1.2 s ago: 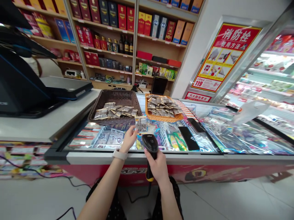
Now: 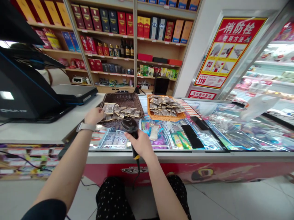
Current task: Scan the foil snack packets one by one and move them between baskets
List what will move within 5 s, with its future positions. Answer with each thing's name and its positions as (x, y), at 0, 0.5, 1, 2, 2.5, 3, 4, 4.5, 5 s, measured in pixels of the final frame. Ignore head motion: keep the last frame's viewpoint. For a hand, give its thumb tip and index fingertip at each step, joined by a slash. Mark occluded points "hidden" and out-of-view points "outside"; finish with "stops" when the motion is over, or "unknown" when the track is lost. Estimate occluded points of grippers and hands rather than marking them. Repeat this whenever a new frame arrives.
black and yellow barcode scanner: (131, 132) (163, 131) (178, 139) (148, 145) (149, 148) (144, 139) (165, 133) (180, 140) (178, 138)
foil snack packet: hidden hidden hidden (138, 125) (139, 126) (127, 119) hidden hidden hidden
left hand: (104, 112)/(105, 113) (136, 105)/(136, 105) (168, 111)/(163, 110) (136, 131)/(135, 129) (135, 131)/(135, 129) (121, 124)/(123, 122) (150, 109)/(150, 107) (167, 112)/(162, 111) (164, 105)/(162, 109)
right hand: (124, 133)/(128, 134) (159, 130)/(157, 132) (175, 137)/(172, 138) (142, 146)/(143, 146) (144, 149)/(146, 152) (137, 141)/(139, 142) (162, 133)/(161, 135) (180, 138)/(174, 139) (177, 137)/(172, 136)

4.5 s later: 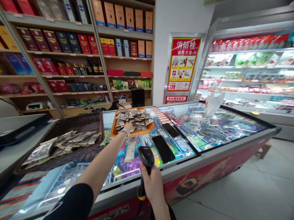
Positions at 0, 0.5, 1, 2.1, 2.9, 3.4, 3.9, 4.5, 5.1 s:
black and yellow barcode scanner: (146, 163) (141, 162) (109, 179) (84, 176) (124, 164) (146, 163) (139, 164) (117, 198) (117, 197)
foil snack packet: hidden (130, 124) (97, 152) (63, 131) hidden hidden hidden hidden hidden
foil snack packet: hidden hidden hidden hidden hidden hidden (124, 130) (106, 161) (108, 160)
left hand: (137, 127)/(133, 127) (129, 122)/(128, 127) (92, 156)/(97, 155) (57, 134)/(59, 134) (120, 130)/(119, 132) (144, 128)/(139, 129) (128, 125)/(125, 129) (105, 172)/(99, 172) (106, 173)/(101, 172)
right hand: (142, 162)/(141, 162) (137, 163)/(136, 161) (101, 183)/(104, 179) (69, 182)/(80, 181) (117, 166)/(121, 167) (140, 164)/(142, 164) (132, 167)/(134, 168) (107, 205)/(113, 197) (109, 203)/(114, 195)

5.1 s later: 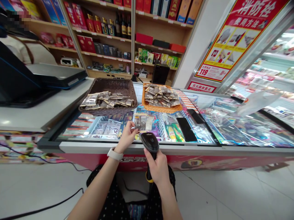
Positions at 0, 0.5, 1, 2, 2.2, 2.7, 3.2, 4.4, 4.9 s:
black and yellow barcode scanner: (150, 148) (138, 132) (132, 135) (177, 138) (174, 137) (152, 137) (146, 140) (135, 132) (120, 132)
foil snack packet: (141, 122) (106, 83) hidden hidden hidden hidden hidden hidden hidden
foil snack packet: hidden hidden hidden hidden (160, 97) (134, 108) (133, 114) (118, 100) hidden
left hand: (139, 130)/(134, 128) (106, 89)/(102, 86) (109, 93)/(107, 93) (169, 98)/(167, 99) (164, 97)/(164, 96) (135, 114)/(134, 108) (135, 122)/(132, 114) (116, 105)/(116, 100) unknown
right hand: (146, 149)/(146, 147) (132, 134)/(131, 133) (126, 137)/(125, 137) (174, 137)/(169, 137) (172, 136)/(167, 137) (147, 138)/(146, 138) (141, 141)/(142, 140) (129, 135)/(129, 135) (112, 134)/(114, 134)

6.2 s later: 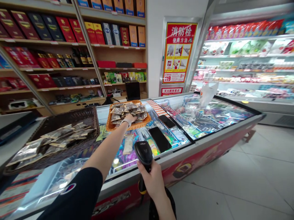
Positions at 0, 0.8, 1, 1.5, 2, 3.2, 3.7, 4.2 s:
black and yellow barcode scanner: (144, 158) (116, 172) (115, 177) (117, 177) (111, 175) (141, 163) (141, 164) (137, 166)
foil snack packet: hidden (103, 148) (105, 149) (105, 151) (90, 144) hidden hidden hidden
right hand: (138, 162)/(138, 160) (107, 178)/(111, 176) (105, 183)/(111, 179) (106, 182)/(114, 180) (100, 181)/(107, 178) (134, 166)/(135, 168) (135, 166)/(136, 167) (130, 169)/(132, 170)

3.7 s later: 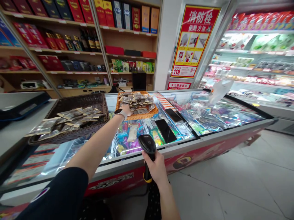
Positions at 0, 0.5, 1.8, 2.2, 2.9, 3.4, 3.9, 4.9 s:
black and yellow barcode scanner: (148, 150) (144, 151) (131, 150) (111, 151) (128, 147) (147, 149) (148, 149) (130, 158)
foil snack packet: hidden hidden (123, 125) (86, 110) hidden hidden hidden hidden
right hand: (143, 151)/(142, 152) (138, 153)/(139, 154) (124, 151)/(129, 151) (103, 157)/(108, 154) (122, 150)/(124, 151) (143, 150)/(142, 150) (143, 151)/(143, 150) (123, 161)/(126, 158)

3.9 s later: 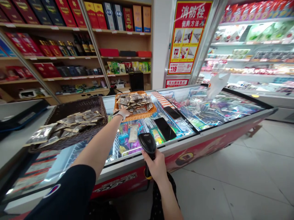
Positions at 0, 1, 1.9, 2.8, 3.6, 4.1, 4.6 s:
black and yellow barcode scanner: (147, 149) (130, 158) (130, 162) (110, 161) (131, 148) (156, 145) (144, 149)
foil snack packet: hidden (120, 136) (119, 136) (68, 111) hidden hidden hidden
left hand: (133, 114)/(124, 108) (119, 139)/(115, 139) (118, 138)/(119, 138) (62, 114)/(56, 108) (111, 107)/(113, 105) unknown
right hand: (142, 150)/(143, 150) (124, 162)/(126, 159) (123, 165)/(127, 165) (102, 166)/(107, 167) (127, 150)/(126, 151) (153, 149)/(152, 146) (137, 154)/(138, 151)

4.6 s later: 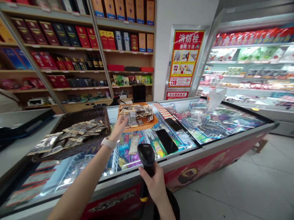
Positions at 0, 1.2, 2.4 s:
black and yellow barcode scanner: (147, 161) (118, 185) (98, 193)
foil snack packet: hidden (112, 149) (88, 125)
right hand: (140, 167)/(140, 163) (110, 193)/(114, 190) (85, 209)/(92, 196)

